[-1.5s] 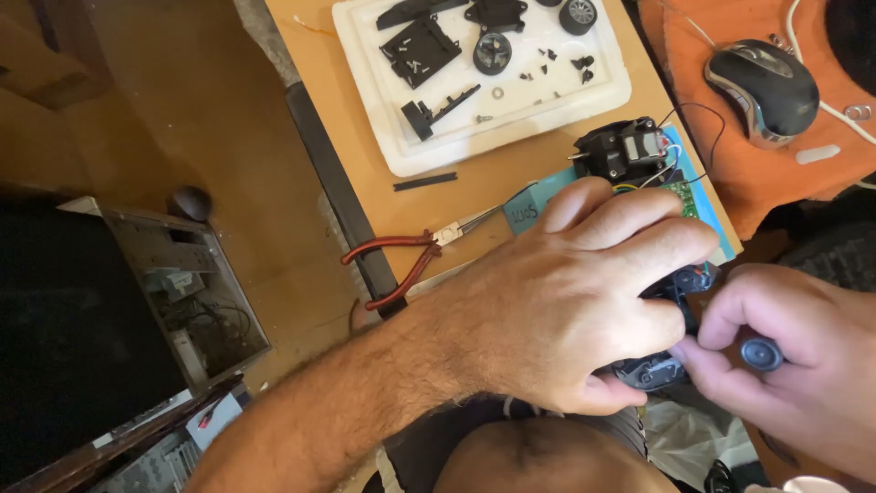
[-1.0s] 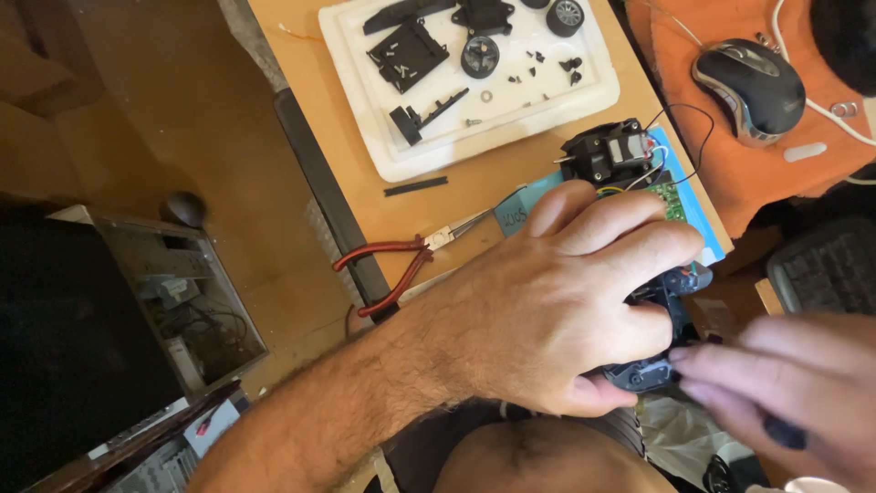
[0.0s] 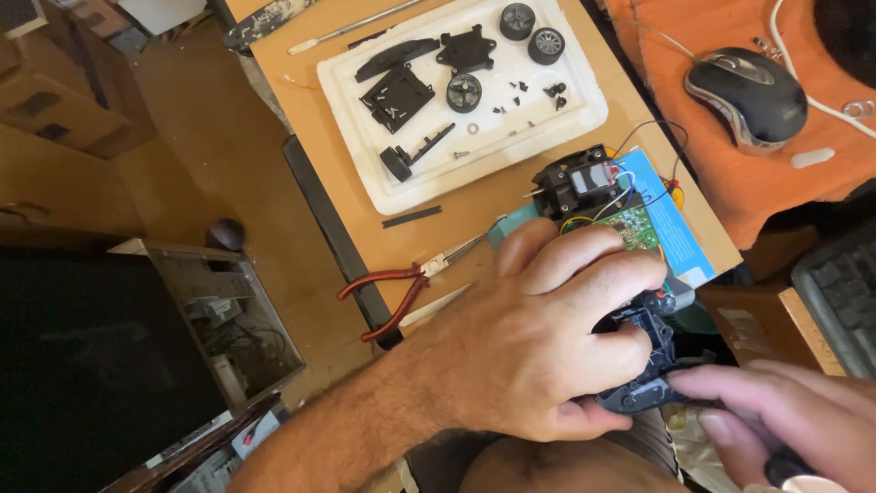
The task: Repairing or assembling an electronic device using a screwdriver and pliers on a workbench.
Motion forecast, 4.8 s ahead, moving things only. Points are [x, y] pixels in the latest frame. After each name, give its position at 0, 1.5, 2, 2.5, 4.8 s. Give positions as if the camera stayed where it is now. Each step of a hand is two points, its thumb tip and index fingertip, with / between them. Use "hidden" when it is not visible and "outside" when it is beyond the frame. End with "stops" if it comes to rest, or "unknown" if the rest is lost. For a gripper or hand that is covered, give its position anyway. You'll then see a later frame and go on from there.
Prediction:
green and black screwdriver: [783, 470] [791, 454] [805, 435] [772, 421] [853, 387]
left hand: [627, 427]/[600, 354] [652, 409]/[620, 335] [649, 405]/[627, 344] [677, 415]/[645, 339] [654, 417]/[634, 352]
right hand: [705, 394]/[669, 377] [718, 415]/[677, 354] [718, 401]/[696, 358] [691, 386]/[684, 350] [784, 378]/[751, 342]

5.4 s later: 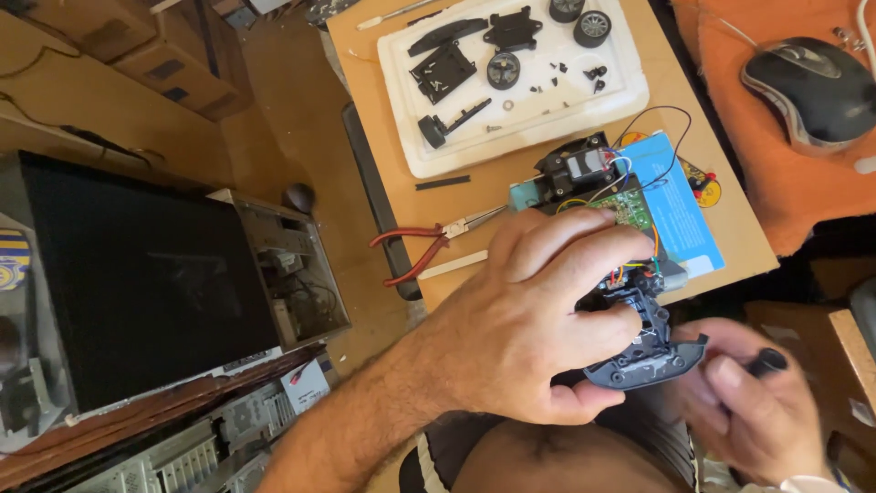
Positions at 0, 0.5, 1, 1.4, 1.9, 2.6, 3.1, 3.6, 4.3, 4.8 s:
green and black screwdriver: [756, 373] [697, 377] [705, 370] [732, 375] [857, 409] [864, 454] [852, 458] [849, 467] [874, 442] [785, 393]
left hand: [609, 395]/[611, 331] [623, 365]/[617, 324] [628, 371]/[628, 324] [630, 380]/[623, 320] [620, 385]/[606, 328] [617, 379]/[599, 321] [618, 383]/[591, 322] [617, 381]/[592, 325] [629, 384]/[620, 322] [631, 385]/[624, 322]
right hand: [719, 373]/[674, 339] [693, 372]/[657, 347] [692, 378]/[649, 329] [698, 381]/[674, 331] [782, 388]/[761, 346] [797, 443]/[683, 359] [783, 415]/[696, 336] [769, 425]/[691, 341] outside [729, 370]/[721, 334]

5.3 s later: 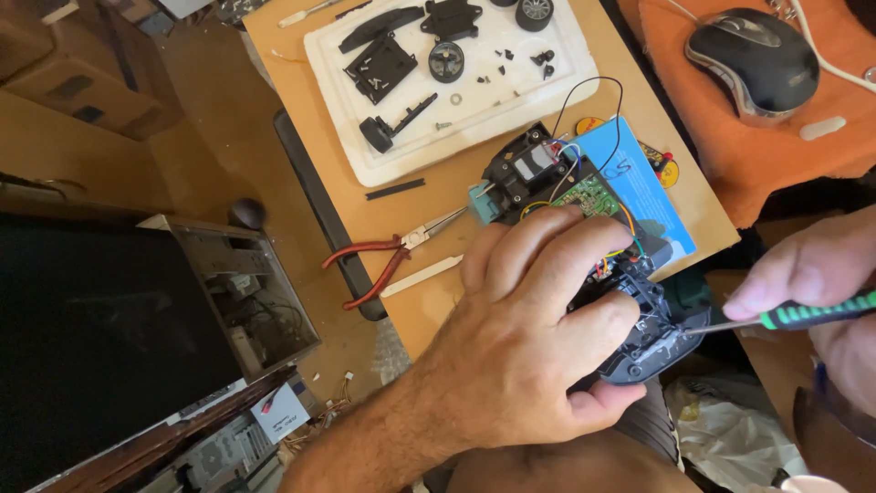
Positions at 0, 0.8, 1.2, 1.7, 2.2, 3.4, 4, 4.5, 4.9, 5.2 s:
green and black screwdriver: [801, 315] [783, 311] [780, 297] [770, 287] [758, 248] [754, 250] [742, 243] [724, 235] [740, 242] [737, 242]
left hand: [625, 388]/[607, 321] [627, 387]/[611, 312] [636, 381]/[619, 306] [642, 371]/[620, 303] [635, 378]/[610, 310] [634, 380]/[606, 309] [638, 381]/[616, 300] stops
right hand: [864, 317]/[807, 283] [740, 319]/[715, 299] [741, 322]/[735, 295] [752, 306]/[754, 281] [728, 262]/[738, 240] [723, 268]/[729, 233] [703, 267]/[710, 227] [670, 252]/[666, 253] [691, 267]/[709, 229] [688, 271]/[704, 226]

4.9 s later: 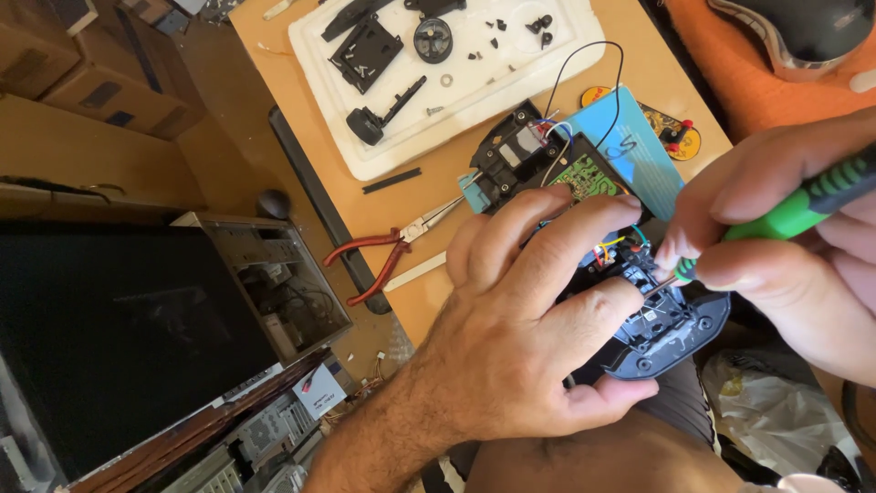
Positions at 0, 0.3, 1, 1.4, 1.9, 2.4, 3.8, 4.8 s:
green and black screwdriver: [766, 226] [762, 226] [752, 223] [756, 219] [750, 219] [729, 222] [799, 350] [703, 357]
left hand: [650, 378]/[616, 298] [647, 377]/[622, 296] [647, 380]/[613, 301] [646, 379]/[613, 301] [651, 378]/[628, 290] [652, 379]/[625, 289] [642, 364]/[601, 312] [627, 367]/[595, 322]
right hand: [708, 256]/[730, 211] [704, 260]/[724, 209] [666, 241]/[686, 239] [704, 245]/[723, 189] [684, 240]/[702, 222] [667, 264]/[677, 211] [703, 350]/[716, 321] [656, 346]/[676, 331]

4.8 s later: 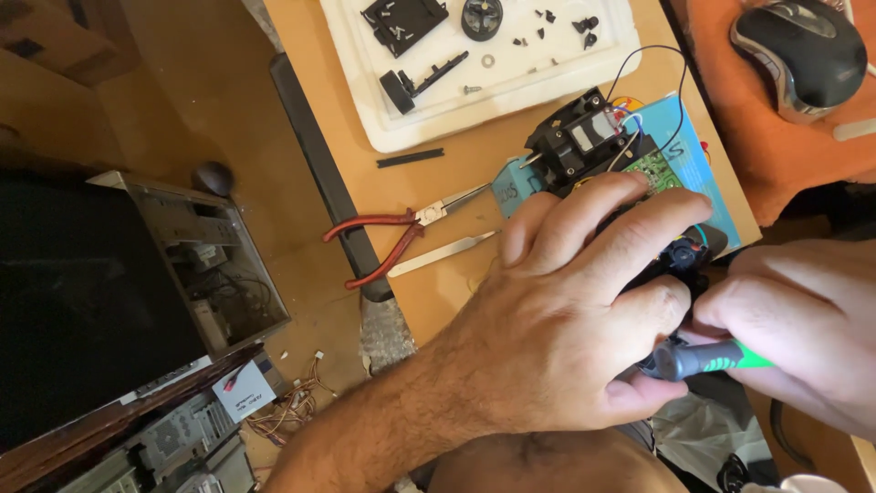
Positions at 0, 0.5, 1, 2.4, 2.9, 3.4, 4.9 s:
green and black screwdriver: [732, 356] [734, 355] [772, 330] [782, 291] [792, 334] [803, 330] [813, 353]
left hand: [671, 362]/[650, 313] [654, 350]/[649, 308] [675, 354]/[651, 304] [656, 341]/[624, 320] [657, 341]/[640, 318] [660, 349]/[637, 315] [658, 389]/[651, 305]
right hand: [684, 344]/[704, 330] [684, 351]/[703, 323] [713, 319]/[753, 320] [701, 317]/[749, 315] [714, 333]/[735, 339] [698, 326]/[736, 339] [705, 338]/[704, 312]

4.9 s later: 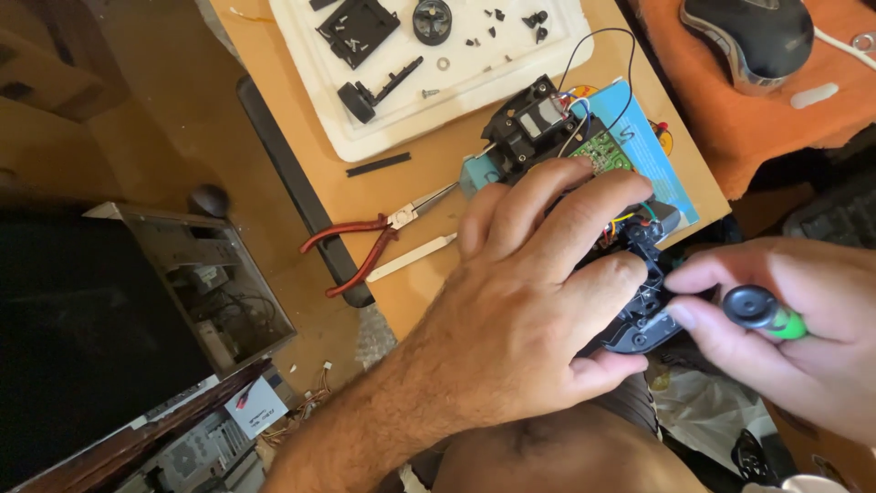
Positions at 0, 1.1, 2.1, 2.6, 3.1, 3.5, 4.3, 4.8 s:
black toy car chassis with circuit board: [597, 208] [603, 214] [615, 204] stops
green and black screwdriver: [777, 320] [872, 347] [796, 274] [769, 223] [779, 218] [778, 209] stops
left hand: [632, 369]/[611, 287] [633, 372]/[611, 300] [635, 365]/[644, 278] [640, 370]/[653, 273] [632, 369]/[648, 277] stops
right hand: [675, 315]/[673, 290] [845, 260]/[829, 272] [742, 312]/[737, 262] [694, 259]/[692, 236] [676, 251]/[697, 248] [693, 235]/[706, 227] [678, 244]/[702, 239] [695, 229]/[694, 239]

